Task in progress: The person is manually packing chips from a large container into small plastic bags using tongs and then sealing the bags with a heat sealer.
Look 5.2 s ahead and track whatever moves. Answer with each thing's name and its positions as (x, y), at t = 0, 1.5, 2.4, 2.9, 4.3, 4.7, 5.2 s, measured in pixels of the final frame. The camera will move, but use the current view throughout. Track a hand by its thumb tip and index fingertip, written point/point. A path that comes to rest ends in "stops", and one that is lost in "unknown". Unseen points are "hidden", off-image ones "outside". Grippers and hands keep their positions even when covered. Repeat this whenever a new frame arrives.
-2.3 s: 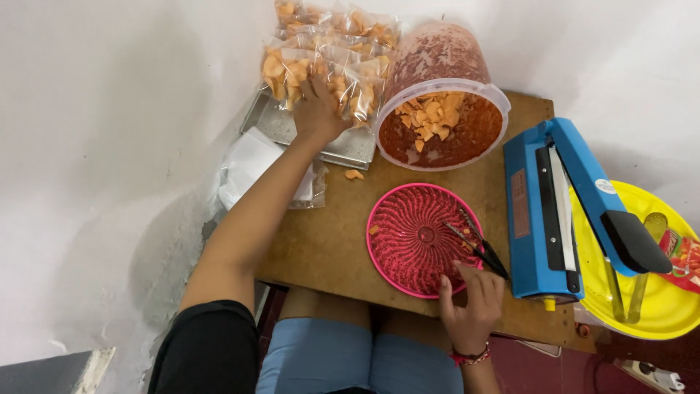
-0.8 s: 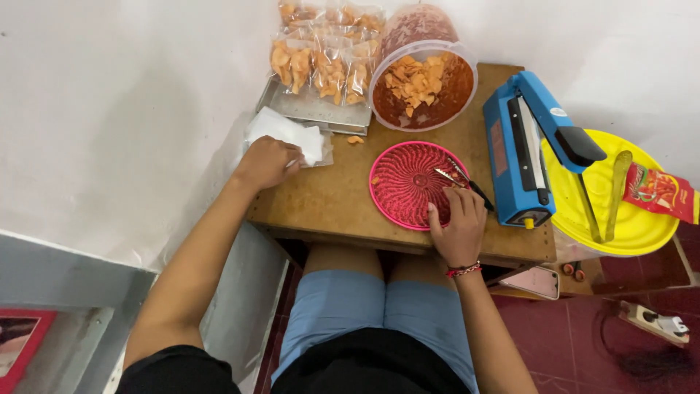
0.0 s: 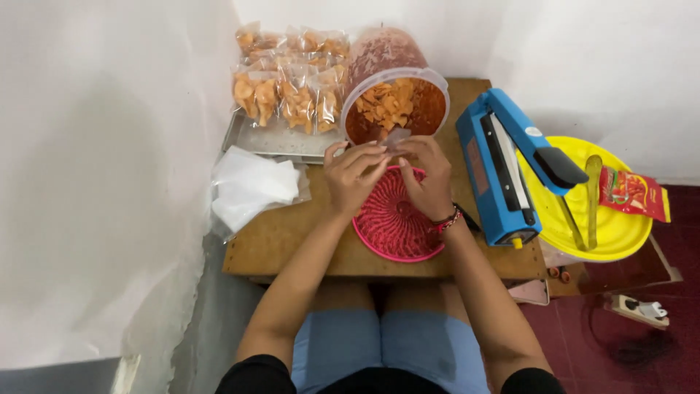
metal tongs with black handle: (464, 214) (464, 214) (464, 214) (464, 214) (412, 140) (415, 134) (419, 127)
small clear plastic bag: (394, 142) (395, 170) (390, 155) (393, 165) (360, 144) (366, 144) (368, 145)
left hand: (387, 155)/(384, 159) (379, 165)/(373, 156) (347, 150)/(356, 128) (367, 162)/(370, 148) (363, 161)/(354, 158) stops
right hand: (400, 157)/(395, 147) (387, 179)/(389, 167) (399, 168)/(402, 147) (401, 175)/(403, 153) (419, 150)/(432, 139) (420, 120)/(421, 123) (427, 131)/(426, 128)

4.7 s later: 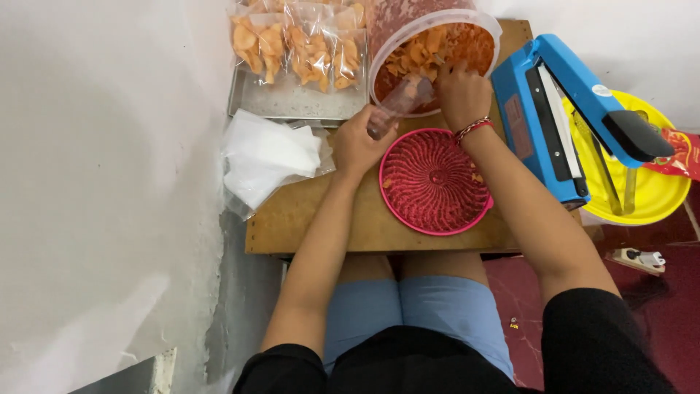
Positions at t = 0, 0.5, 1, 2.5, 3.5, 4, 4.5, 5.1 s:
metal tongs with black handle: (455, 92) (458, 83) (484, 100) hidden (456, 80) (482, 95) (482, 83) (456, 96)
small clear plastic bag: (398, 105) (400, 106) (404, 109) (392, 107) (392, 107) (394, 111) (377, 112) (382, 109)
left hand: (397, 128)/(386, 122) (397, 130)/(387, 122) (400, 135)/(388, 123) (407, 138)/(375, 121) (402, 133)/(380, 119) (404, 135)/(383, 125) (392, 122)/(382, 126) (404, 131)/(375, 117)
right hand: (454, 73)/(454, 77) (466, 87)/(463, 83) (496, 113)/(488, 102) (453, 86)/(458, 76) (465, 89)/(462, 78) (491, 100)/(480, 97) (491, 92)/(488, 80) (469, 108)/(465, 97)

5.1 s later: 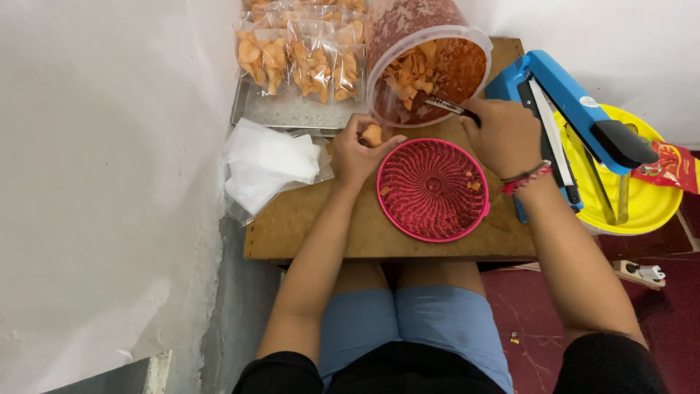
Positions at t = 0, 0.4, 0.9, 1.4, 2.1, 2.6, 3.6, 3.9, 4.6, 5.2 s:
metal tongs with black handle: (453, 107) (448, 101) (442, 93) (436, 85) (443, 99) (430, 94) (434, 90) (463, 90) (448, 93) (447, 103)
right hand: (465, 120)/(461, 109) (442, 101)/(439, 89) (431, 77)/(433, 99) (457, 94)/(454, 93) (455, 112)/(450, 100) (438, 106)/(445, 104) (441, 99)/(438, 88) (470, 98)/(468, 87) (467, 99)/(460, 90) (464, 110)/(456, 97)

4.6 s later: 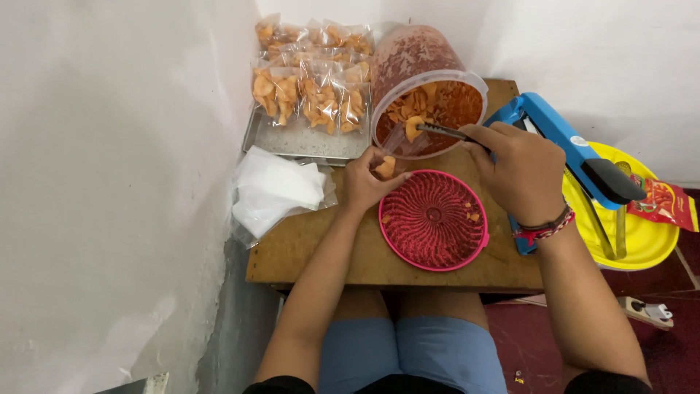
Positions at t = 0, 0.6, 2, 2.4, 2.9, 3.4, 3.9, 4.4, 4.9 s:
metal tongs with black handle: (453, 132) (452, 141) (440, 131) (436, 126) (441, 127) (476, 133) (470, 137) stops
small clear plastic bag: (394, 151) (394, 155) (394, 146) (398, 150) (399, 150) (400, 148) (403, 153) (405, 156) (408, 159)
right hand: (470, 139)/(464, 130) (468, 148)/(460, 137) (451, 136)/(457, 150) (446, 132)/(450, 141) (449, 134)/(448, 127) (483, 139)/(477, 131) (477, 143)/(471, 134) (477, 147)/(474, 133) (481, 144)/(477, 132)

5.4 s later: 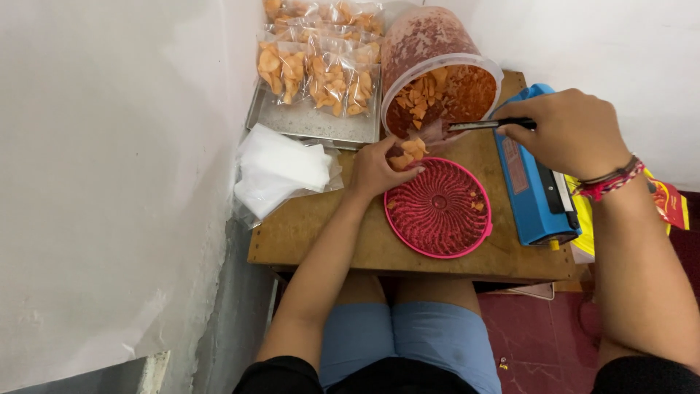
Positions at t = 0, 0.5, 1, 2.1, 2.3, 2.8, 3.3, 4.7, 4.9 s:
metal tongs with black handle: (489, 124) (491, 123) (496, 134) (499, 97) (511, 100) (501, 107) (508, 100) (507, 151) (512, 146)
right hand: (505, 126)/(498, 116) (507, 132)/(502, 121) (501, 149)/(503, 130) (482, 118)/(497, 100) (485, 113)/(510, 103) (464, 109)/(494, 114) (472, 98)/(499, 107) (487, 144)/(486, 144) (488, 143)/(484, 142)

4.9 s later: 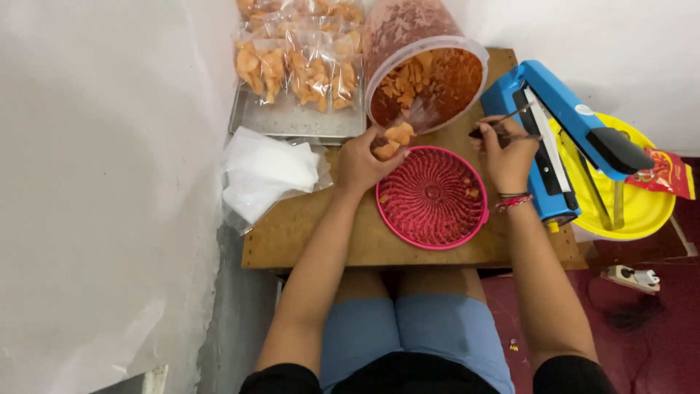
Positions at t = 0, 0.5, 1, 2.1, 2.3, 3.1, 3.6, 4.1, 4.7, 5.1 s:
metal tongs with black handle: (505, 129) (513, 137) (632, 263) (627, 253) (623, 250) (636, 257) (636, 258) (633, 260) (575, 260) (615, 266)
right hand: (480, 127)/(476, 127) (496, 134)/(491, 133) (603, 259)/(603, 246) (620, 243)/(627, 243) (638, 242)/(630, 242) (623, 244)/(618, 246) (615, 244)/(614, 246) (611, 244)/(612, 248) (577, 253)/(574, 255) (608, 253)/(608, 260)

